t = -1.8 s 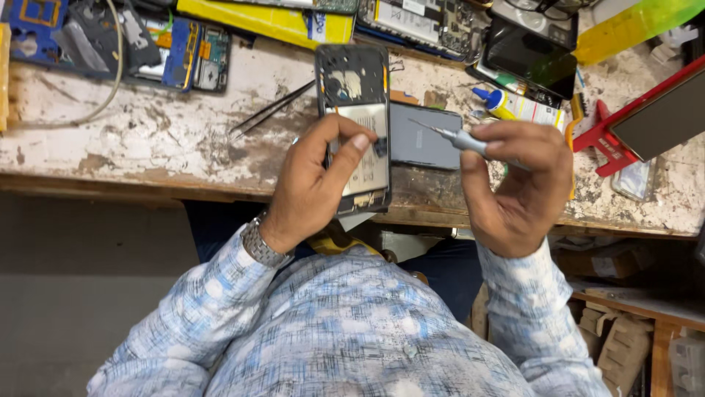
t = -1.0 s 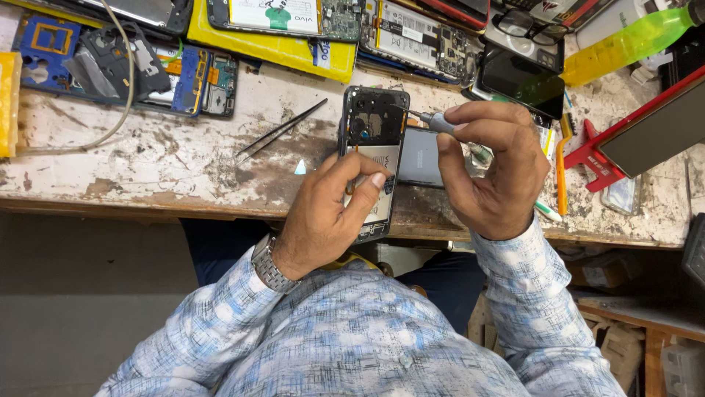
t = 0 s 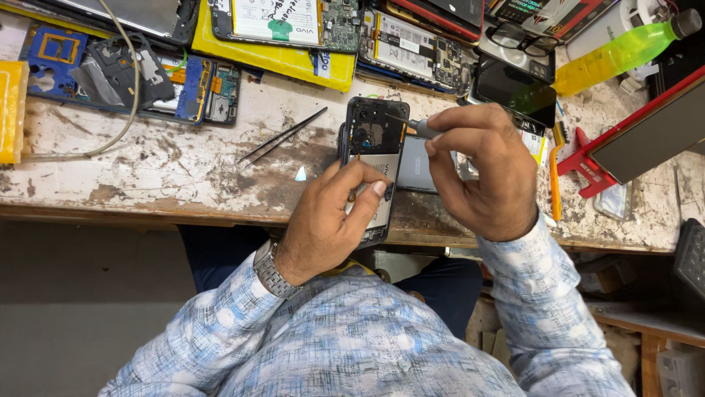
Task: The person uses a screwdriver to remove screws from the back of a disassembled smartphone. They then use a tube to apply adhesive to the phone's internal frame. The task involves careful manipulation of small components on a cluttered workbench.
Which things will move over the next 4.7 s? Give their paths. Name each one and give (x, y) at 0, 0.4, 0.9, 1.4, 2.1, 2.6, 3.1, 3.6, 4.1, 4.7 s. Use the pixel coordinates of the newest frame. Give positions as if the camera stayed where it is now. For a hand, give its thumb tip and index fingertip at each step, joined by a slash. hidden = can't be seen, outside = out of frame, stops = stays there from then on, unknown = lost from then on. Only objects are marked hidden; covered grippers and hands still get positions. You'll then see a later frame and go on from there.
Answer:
opened black smartphone with exposed battery: (372, 164) (372, 164) (369, 161) (371, 166) (366, 212) (394, 128) (376, 151) stops
silver precision screwdriver: (427, 130) (431, 125) (434, 111) (435, 117) (476, 135) (504, 146) (450, 174) stops
left hand: (378, 186)/(381, 184) (377, 185)/(378, 185) (376, 179)/(377, 178) (375, 182)/(379, 181) (367, 215)/(369, 213) (396, 143)/(398, 142) (385, 165)/(389, 161) stops
right hand: (431, 140)/(446, 138) (431, 130)/(442, 104) (429, 125)/(441, 95) (420, 125)/(432, 90) (423, 178)/(422, 153) (483, 160)/(523, 143) (441, 180)/(478, 161) (438, 181)/(471, 168) stops

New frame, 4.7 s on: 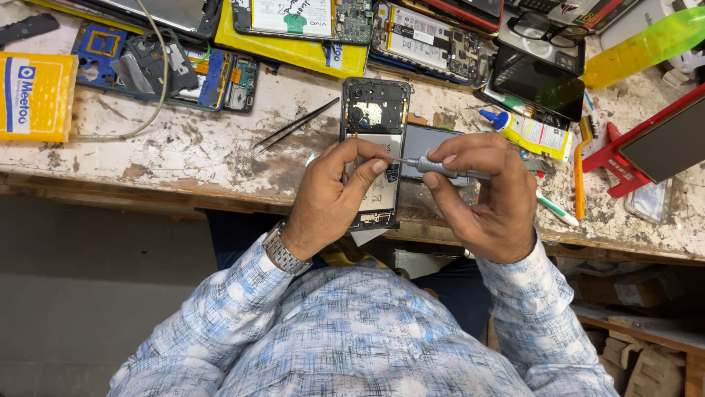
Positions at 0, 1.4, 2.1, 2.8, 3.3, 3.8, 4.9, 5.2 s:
silver precision screwdriver: (436, 167) (424, 120) (432, 113) (430, 107) (426, 96) (420, 100) (445, 182) (440, 183)
right hand: (430, 174)/(457, 160) (424, 130)/(443, 121) (428, 122)/(433, 96) (421, 118)/(424, 88) (411, 106)/(425, 83) (408, 105)/(418, 74) (444, 191)/(466, 186) (437, 191)/(460, 187)

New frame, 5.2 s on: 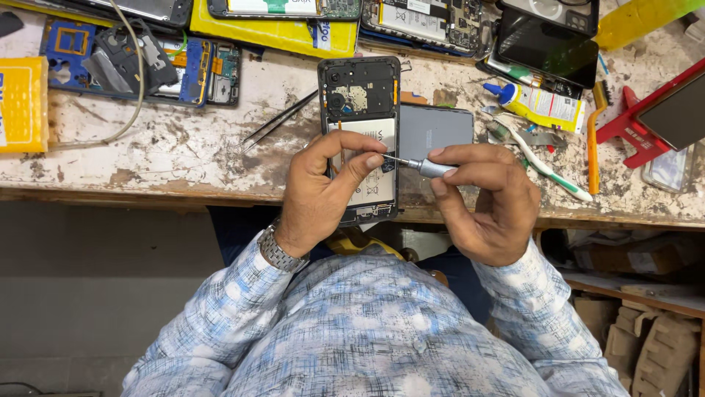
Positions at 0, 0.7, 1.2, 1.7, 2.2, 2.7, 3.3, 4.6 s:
opened black smartphone with exposed battery: (362, 137) (363, 140) (358, 138) (391, 172) (396, 184) (396, 189) (393, 187) (399, 210)
silver precision screwdriver: (437, 170) (433, 172) (481, 164) (486, 172) (487, 184) (485, 182) (480, 182) (466, 152)
left hand: (378, 160)/(379, 149) (377, 163)/(380, 152) (351, 146)/(292, 77) (392, 178)/(378, 144) (398, 192)/(390, 151) (397, 192)/(392, 153) (393, 190)/(388, 149) (418, 176)/(401, 128)
right hand: (435, 178)/(459, 173) (429, 182)/(454, 175) (480, 171)/(513, 172) (478, 186)/(518, 189) (471, 189)/(508, 201) (473, 191)/(508, 203) (468, 187)/(501, 199) (487, 169)/(506, 148)

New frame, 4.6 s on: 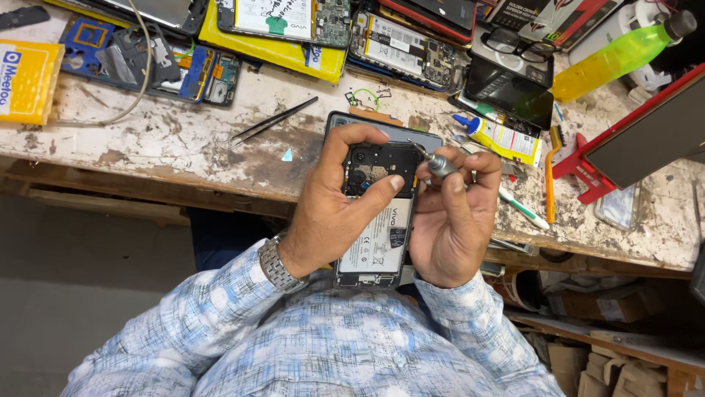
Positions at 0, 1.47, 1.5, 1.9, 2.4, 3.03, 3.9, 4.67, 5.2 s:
opened black smartphone with exposed battery: (379, 212) (392, 231) (388, 231) (377, 192) (372, 194) (374, 196) (374, 199) stops
silver precision screwdriver: (438, 164) (448, 144) (449, 149) (462, 182) (430, 173) (426, 174) (416, 167) stops
left hand: (396, 182)/(383, 139) (402, 194)/(391, 154) (401, 192)/(390, 153) (387, 162)/(374, 124) (387, 161)/(380, 124) (388, 163)/(379, 125) (388, 168)/(383, 129) stops
right hand: (456, 179)/(472, 163) (456, 154)/(485, 132) (456, 160)/(487, 138) (451, 189)/(501, 183) (423, 185)/(460, 180) (419, 181)/(449, 179) (421, 184)/(436, 181) (428, 185)/(438, 181) (430, 188)/(437, 186)

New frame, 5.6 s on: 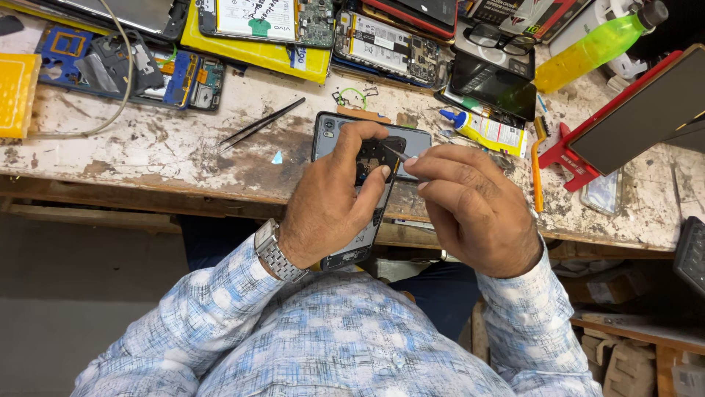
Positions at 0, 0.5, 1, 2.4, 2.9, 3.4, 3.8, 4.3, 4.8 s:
opened black smartphone with exposed battery: (369, 203) (369, 203) (366, 208) (370, 226) (378, 221) (376, 222) (384, 205) (366, 212) (364, 216)
silver precision screwdriver: (408, 161) (416, 164) (406, 162) (399, 162) (415, 161) (411, 160) (433, 159) (410, 171) (410, 172)
left hand: (383, 172)/(376, 129) (383, 168)/(376, 127) (381, 172)/(372, 135) (380, 184)/(371, 147) (389, 183)/(382, 145) (388, 182)/(382, 145) (398, 167)/(389, 130) (380, 179)/(371, 146) (377, 183)/(370, 151)
right hand: (420, 186)/(429, 185) (417, 178)/(431, 172) (416, 179)/(413, 163) (409, 197)/(415, 171) (422, 198)/(428, 171) (420, 199)/(430, 173) (439, 188)/(451, 156) (412, 191)/(423, 163) (413, 190)/(430, 173)

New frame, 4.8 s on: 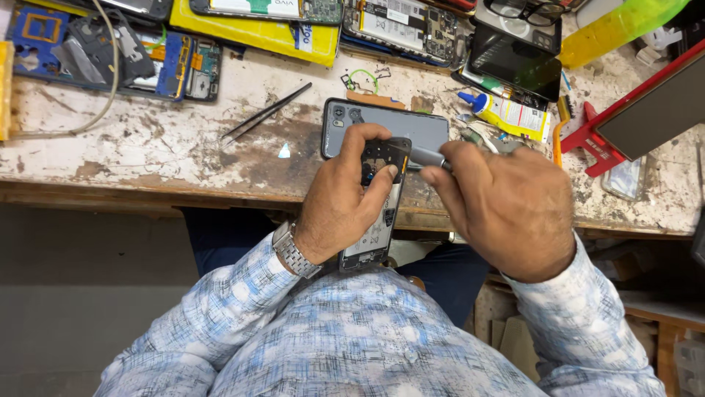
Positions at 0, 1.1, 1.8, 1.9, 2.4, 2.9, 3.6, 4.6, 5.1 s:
silver precision screwdriver: (427, 158) (428, 158) (422, 157) (425, 154) (424, 157) (429, 150) (426, 154) (415, 149) (422, 154)
left hand: (389, 169)/(382, 133) (394, 169)/(384, 133) (390, 171)/(380, 132) (387, 165)/(378, 127) (390, 169)/(367, 102) (393, 165)/(367, 96) (391, 168)/(366, 96) (392, 174)/(371, 101) (392, 172)/(371, 98)
right hand: (430, 178)/(450, 158) (423, 180)/(443, 150) (420, 173)/(437, 138) (423, 177)/(442, 137) (421, 174)/(438, 141) (420, 168)/(444, 144) (420, 168)/(441, 147) (415, 164)/(423, 132) (412, 167)/(424, 136)

